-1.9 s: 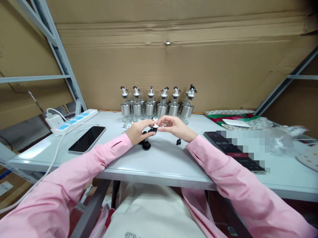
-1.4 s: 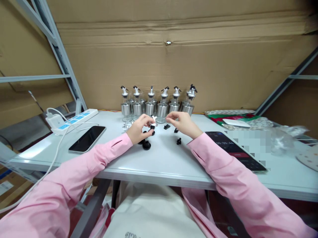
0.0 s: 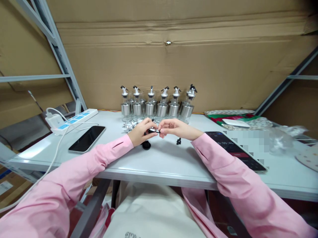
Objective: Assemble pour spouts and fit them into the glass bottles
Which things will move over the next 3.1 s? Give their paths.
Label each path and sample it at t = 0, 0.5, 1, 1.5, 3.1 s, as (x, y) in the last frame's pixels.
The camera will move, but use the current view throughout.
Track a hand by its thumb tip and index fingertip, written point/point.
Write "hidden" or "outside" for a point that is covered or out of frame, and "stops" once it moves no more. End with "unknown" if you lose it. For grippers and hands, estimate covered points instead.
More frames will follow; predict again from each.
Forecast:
black spout lever: (158, 132) (154, 128) (154, 124) (156, 128) (155, 128)
left hand: (157, 133)/(157, 131) (154, 130)/(154, 129) (153, 126)/(151, 122) (156, 129)/(153, 127) (157, 129)/(154, 124)
right hand: (160, 133)/(159, 132) (154, 131)/(156, 127) (156, 125)/(155, 121) (156, 127)/(156, 125) (156, 127)/(156, 126)

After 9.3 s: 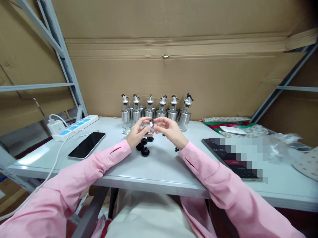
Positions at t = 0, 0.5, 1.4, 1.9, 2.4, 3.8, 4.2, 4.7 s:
silver pour spout with black base: (152, 127) (152, 126) (181, 89) (181, 84) (181, 79) (158, 117) (160, 117) (161, 121)
black spout lever: (151, 121) (155, 122) (181, 84) hidden hidden hidden hidden hidden
glass bottle with steel sleeve: hidden hidden hidden hidden (176, 103) (156, 143) stops
left hand: (153, 128)/(150, 121) (153, 132)/(148, 127) (153, 130)/(153, 128) (153, 133)/(154, 129) (154, 141)/(157, 133) (162, 151)/(158, 133) stops
right hand: (153, 128)/(155, 122) (155, 127)/(153, 128) (179, 75)/(176, 86) (178, 98)/(177, 97) (174, 80)/(183, 82) (149, 100)/(145, 99) (154, 109)/(149, 99) (151, 116)/(151, 110)

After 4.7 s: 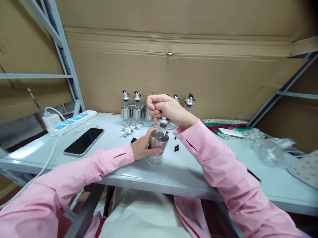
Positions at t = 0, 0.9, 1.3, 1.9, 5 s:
silver pour spout with black base: (164, 120) (167, 117) (186, 93) (176, 99) (178, 97)
black spout lever: hidden (169, 109) (188, 87) (177, 95) hidden
glass bottle with steel sleeve: (158, 143) (161, 142) (177, 116) (173, 116) hidden
left hand: (163, 151)/(159, 133) (164, 154)/(160, 140) (158, 153)/(161, 144) (157, 153)/(160, 146) (139, 130)/(137, 129)
right hand: (154, 114)/(154, 108) (159, 121)/(169, 101) (177, 100)/(184, 83) (172, 107)/(175, 95) unknown

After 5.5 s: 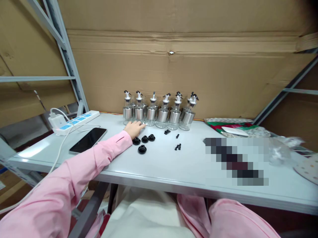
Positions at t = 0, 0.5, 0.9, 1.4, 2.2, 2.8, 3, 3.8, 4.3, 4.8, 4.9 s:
silver pour spout body: hidden (148, 122) (154, 125) (161, 123) (160, 134) (161, 132) stops
small black spout cap: (176, 147) (176, 147) (176, 147) (176, 147) (176, 147) (176, 146) (172, 140) (167, 129) stops
left hand: (139, 129)/(146, 126) (149, 123)/(145, 123) (155, 128)/(150, 130) (153, 130)/(159, 127) (158, 138)/(157, 136) (159, 139)/(160, 135) (158, 139)/(160, 135) (159, 140)/(161, 135) (158, 138)/(159, 132) stops

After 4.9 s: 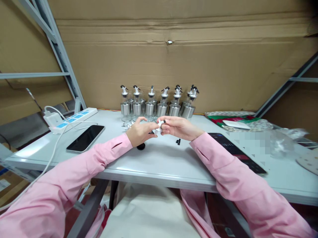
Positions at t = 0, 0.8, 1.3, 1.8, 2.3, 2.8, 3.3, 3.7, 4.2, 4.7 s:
silver pour spout body: (158, 126) (163, 117) (163, 117) (162, 117) (163, 115) (163, 112) (159, 119) (159, 119) (160, 118) (164, 117)
round black stopper: (143, 136) (143, 136) (143, 136) (143, 136) (144, 136) (155, 125) (158, 128) (159, 128) (156, 127) (154, 127)
left hand: (156, 135)/(158, 129) (132, 115)/(136, 115) (133, 125)/(136, 124) (142, 120)/(146, 115) (141, 133)/(144, 134) (149, 124)/(149, 126) (152, 127)/(151, 128) (155, 132)/(153, 129) (155, 131)/(156, 127) (156, 132)/(150, 128)
right hand: (164, 121)/(159, 121) (167, 111)/(165, 113) (167, 112)/(165, 113) (167, 113)/(164, 113) (168, 113)/(164, 112) (170, 110)/(167, 110) (166, 116)/(161, 115) (166, 115)/(161, 115) (167, 114)/(163, 113) (168, 113)/(166, 112)

